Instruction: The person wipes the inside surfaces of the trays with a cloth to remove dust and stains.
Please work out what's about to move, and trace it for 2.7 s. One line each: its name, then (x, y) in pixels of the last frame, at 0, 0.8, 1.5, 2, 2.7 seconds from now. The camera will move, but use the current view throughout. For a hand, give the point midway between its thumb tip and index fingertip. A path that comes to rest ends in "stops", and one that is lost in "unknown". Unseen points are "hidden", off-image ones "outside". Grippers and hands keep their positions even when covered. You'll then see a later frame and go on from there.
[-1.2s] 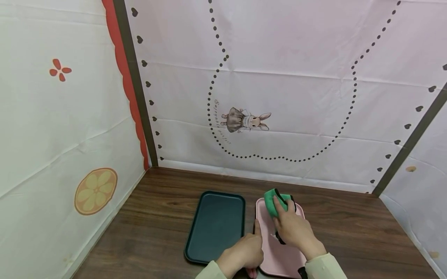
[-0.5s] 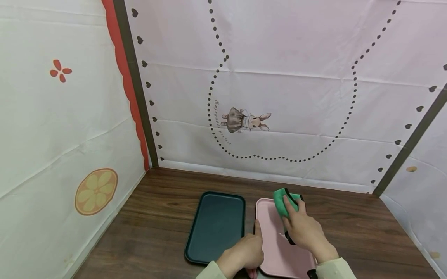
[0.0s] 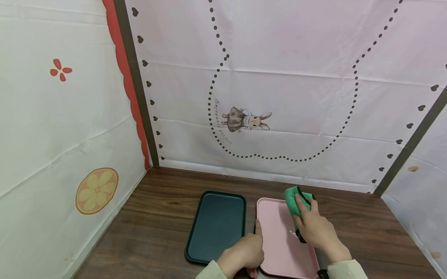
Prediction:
green cloth with black trim: (297, 204) (316, 210) (319, 214) (320, 217) (322, 220)
right hand: (285, 203) (304, 208) (307, 213) (305, 214) (312, 215)

